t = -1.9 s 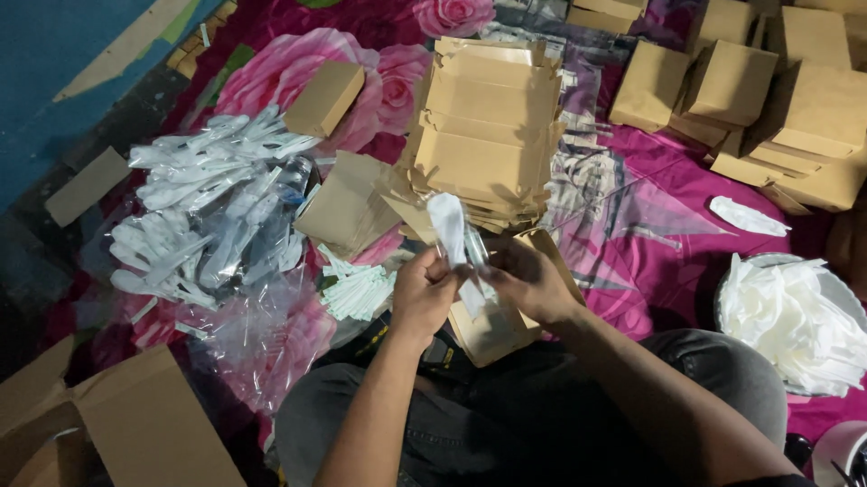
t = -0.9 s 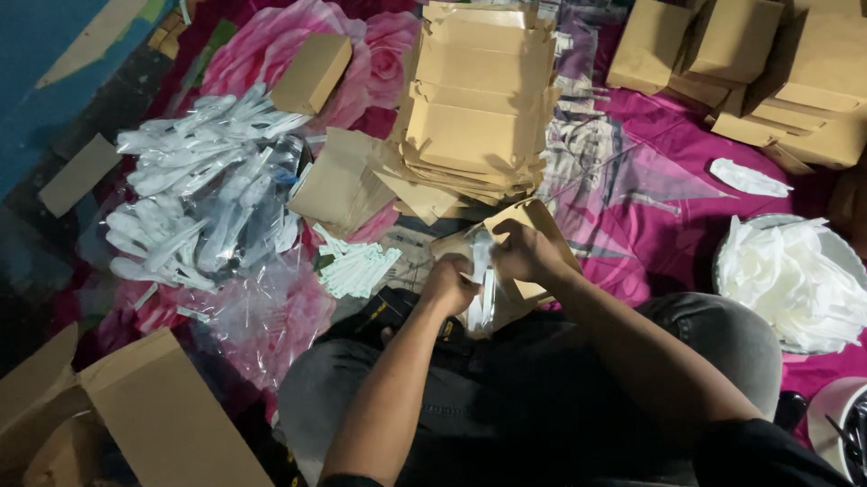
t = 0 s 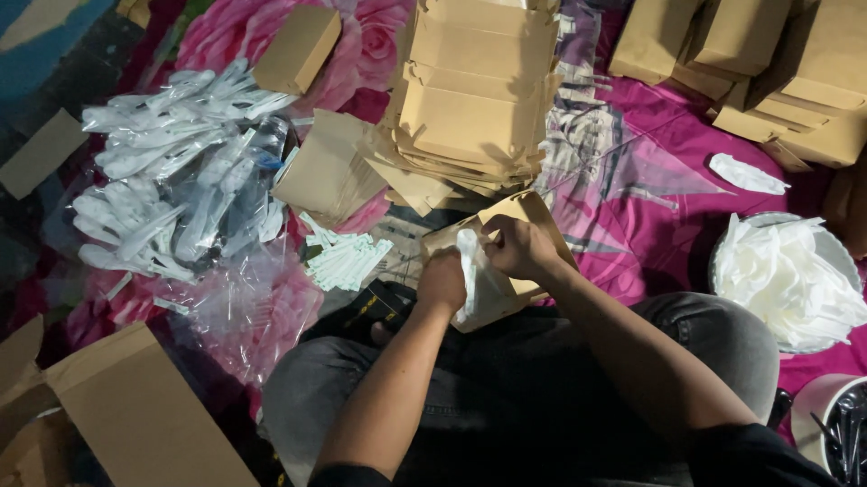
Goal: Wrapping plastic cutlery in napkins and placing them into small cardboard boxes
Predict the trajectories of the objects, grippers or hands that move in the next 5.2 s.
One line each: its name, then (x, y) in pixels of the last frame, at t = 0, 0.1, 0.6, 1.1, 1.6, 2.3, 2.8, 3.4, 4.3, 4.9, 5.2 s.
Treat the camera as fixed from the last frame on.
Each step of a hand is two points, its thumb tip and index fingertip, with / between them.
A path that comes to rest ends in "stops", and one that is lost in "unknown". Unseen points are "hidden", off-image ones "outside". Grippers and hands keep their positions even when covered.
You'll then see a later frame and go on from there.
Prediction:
small open cardboard box: (496, 264) (497, 263) (497, 267) (491, 268) (477, 273) (470, 274) (471, 272) (480, 269) (479, 269) (489, 275) (501, 273)
strip of clear-wrapped white straws: hidden hidden hidden hidden hidden hidden hidden hidden (230, 290) (174, 225) (347, 233)
left hand: (457, 280)/(455, 256) (453, 273)/(454, 258) (463, 275)/(471, 261) (467, 279)/(467, 277) (259, 315)/(207, 305) (141, 271)/(117, 245) (228, 336)/(238, 312) (185, 288)/(151, 284) (219, 322)/(227, 309) (134, 265)/(129, 253) (318, 231)/(305, 208)
right hand: (490, 246)/(487, 231) (488, 246)/(484, 236) (479, 246)/(479, 232) (484, 241)/(473, 232) (480, 251)/(473, 246) (464, 263)/(467, 255) (467, 263)/(467, 256) (478, 263)/(471, 250) (472, 250)/(485, 258) (484, 254)/(479, 228) (497, 285)/(491, 166)

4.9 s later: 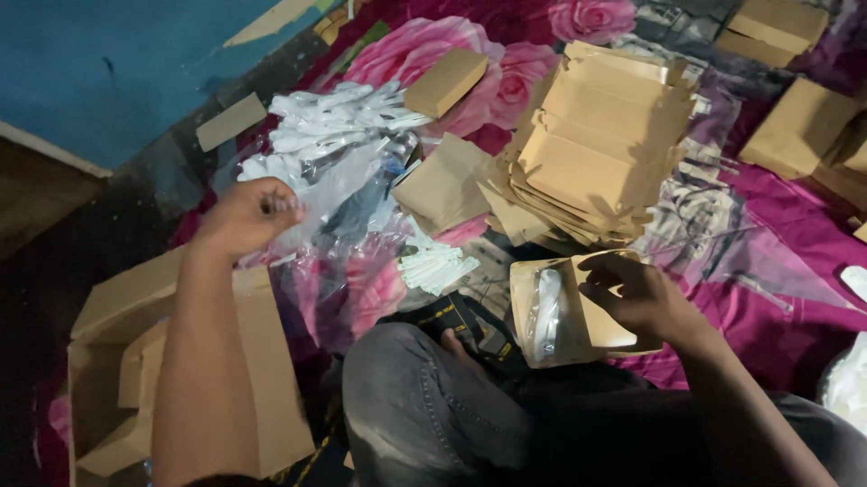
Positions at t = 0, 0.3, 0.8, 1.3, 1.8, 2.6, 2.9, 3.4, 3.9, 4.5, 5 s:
small open cardboard box: (583, 308) (610, 299) stops
strip of clear-wrapped white straws: (332, 193) (480, 230) (568, 262) (570, 259) (533, 226) (586, 225) (574, 244) (582, 265) (584, 254) (576, 287) (545, 264)
left hand: (297, 215)/(295, 206) (457, 223)/(454, 201) (570, 238)/(551, 204) (574, 243)/(581, 231) (535, 224)/(522, 221) (571, 240)/(572, 229) (575, 252)/(569, 245) (582, 250)/(569, 225) (578, 247)/(569, 242) (576, 255)/(580, 247) (513, 254)/(516, 240)
right hand: (582, 288)/(581, 265) (597, 314)/(614, 209) (593, 262)/(591, 250) (592, 260)/(594, 247) (609, 252)/(617, 237) (568, 273)/(589, 239) (560, 274)/(579, 253) (590, 267)/(591, 252) (584, 272)/(610, 240) (592, 274)/(598, 267) (657, 234)/(658, 241)

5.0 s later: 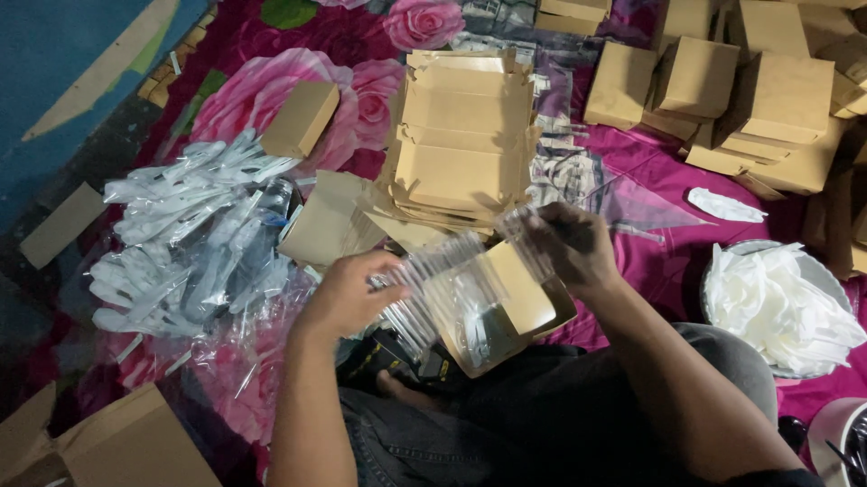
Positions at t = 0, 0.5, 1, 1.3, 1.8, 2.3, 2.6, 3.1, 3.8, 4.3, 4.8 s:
strip of clear-wrapped white straws: (436, 287) (436, 264) (464, 297) (472, 313) (466, 320) (456, 313) (467, 322) (451, 328) (463, 330) (450, 325) (473, 328)
small bunch of wrapped white straws: (528, 246) (496, 268) (488, 273) hidden hidden hidden (492, 262) (518, 236) (494, 268) (528, 225) (491, 277)
left hand: (402, 288)/(402, 271) (412, 270)/(402, 206) (473, 278)/(472, 245) (474, 279)/(470, 277) (461, 276)/(459, 278) (443, 264)/(443, 264) (467, 277)/(465, 274) (453, 286)/(452, 288) (475, 284)/(474, 277) (447, 271)/(447, 270) (476, 275)/(473, 280)
right hand: (526, 225)/(529, 230) (494, 255)/(500, 251) (479, 295)/(487, 280) (475, 285)/(475, 279) (537, 227)/(533, 229) (538, 245)/(547, 217) (478, 288)/(492, 297) (508, 250)/(511, 257) (483, 295)/(490, 290) (525, 265)/(528, 233) (495, 304)/(492, 283)

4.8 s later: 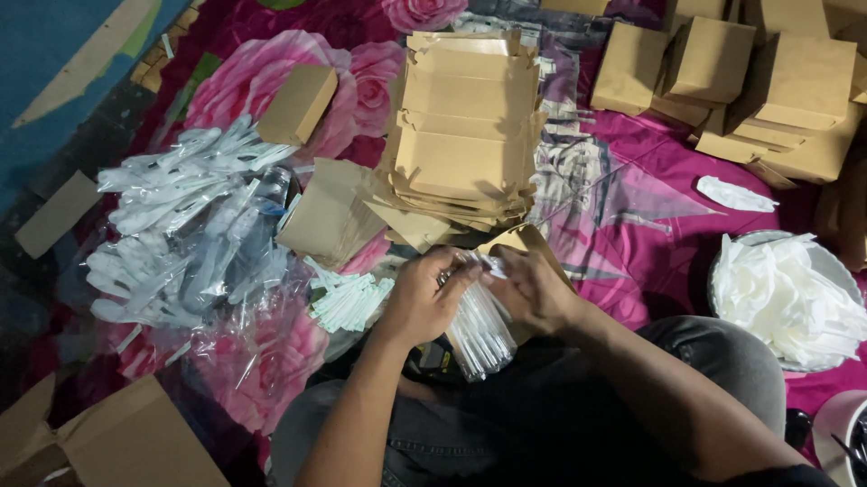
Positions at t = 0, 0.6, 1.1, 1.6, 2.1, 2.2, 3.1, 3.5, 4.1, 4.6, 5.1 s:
strip of clear-wrapped white straws: (477, 319) (488, 324) (472, 333) (460, 324) (464, 321) (470, 326) (463, 305) (471, 306) (484, 315) (480, 327) (476, 318)
small bunch of wrapped white straws: (496, 268) (506, 269) (501, 268) (554, 228) (532, 231) (504, 247) (504, 249) (513, 240) (499, 256) (508, 267) (496, 267)
left hand: (481, 265)/(477, 271) (490, 267)/(487, 278) (491, 282)/(480, 295) (448, 271)/(452, 278) (458, 260)/(457, 272) (474, 265)/(475, 270) (448, 274)/(451, 254) (441, 272)/(466, 246) (488, 269)/(487, 268) (489, 273)/(490, 273) (478, 272)/(482, 271)
right hand: (500, 295)/(496, 274) (496, 283)/(489, 268) (491, 274)/(490, 275) (547, 232)/(534, 259) (505, 237)/(500, 249) (482, 260)/(482, 253) (477, 270)/(470, 268) (482, 268)/(487, 274) (479, 261)/(491, 276) (488, 263)/(494, 262) (490, 282)/(497, 284)

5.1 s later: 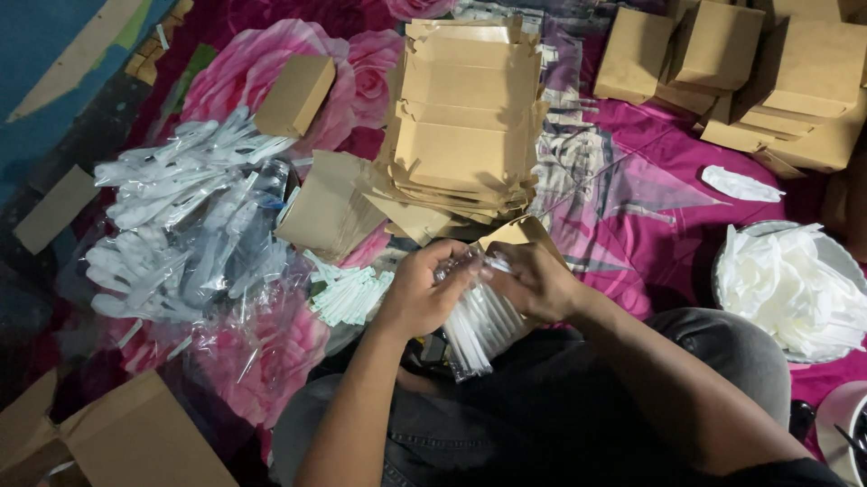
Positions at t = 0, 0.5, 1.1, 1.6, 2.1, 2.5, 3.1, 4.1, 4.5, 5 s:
strip of clear-wrapped white straws: (477, 314) (452, 269) (460, 216) (454, 227) (458, 235) (463, 240) (453, 231) (488, 253) (484, 272) (483, 277)
small bunch of wrapped white straws: (497, 262) (502, 256) (506, 243) (492, 256) (502, 272) (502, 275) (506, 256) (503, 287) (502, 299) (498, 304)
left hand: (479, 268)/(483, 267) (432, 242)/(416, 214) (454, 249)/(452, 233) (474, 251)/(476, 250) (482, 271)/(481, 277) (482, 261)/(481, 271) (486, 275)/(486, 264) (478, 281)/(488, 283) (483, 296)/(478, 304) (487, 304)/(479, 307)
right hand: (491, 278)/(499, 280) (491, 276)/(507, 286) (491, 262)/(502, 280) (484, 271)/(496, 276) (493, 273)/(497, 275) (497, 276)/(498, 279) (497, 270)/(496, 272) (500, 292)/(516, 283) (494, 295)/(512, 296) (495, 299)/(514, 293)

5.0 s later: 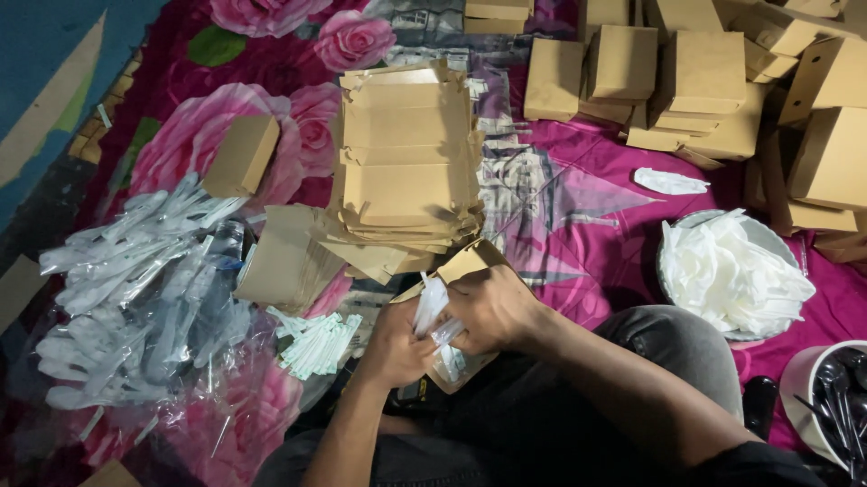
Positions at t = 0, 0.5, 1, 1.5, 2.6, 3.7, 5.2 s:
strip of clear-wrapped white straws: (431, 306) (427, 298) (423, 289) (406, 284) (430, 306) (434, 301) (419, 322)
small bunch of wrapped white straws: (448, 330) (446, 321) (454, 285) (454, 268) (445, 299) (447, 292) (463, 255)
left hand: (439, 332)/(432, 336) (438, 331)/(425, 345) (433, 311)/(433, 316) (428, 294)/(428, 283) (429, 299)/(430, 296) (445, 310)/(438, 293) (407, 271)/(402, 264)
right hand: (445, 326)/(461, 318) (459, 328)/(469, 317) (431, 296)/(450, 301) (415, 294)/(427, 290) (449, 302)/(459, 306) (443, 303)/(461, 305) (427, 291)/(432, 265)

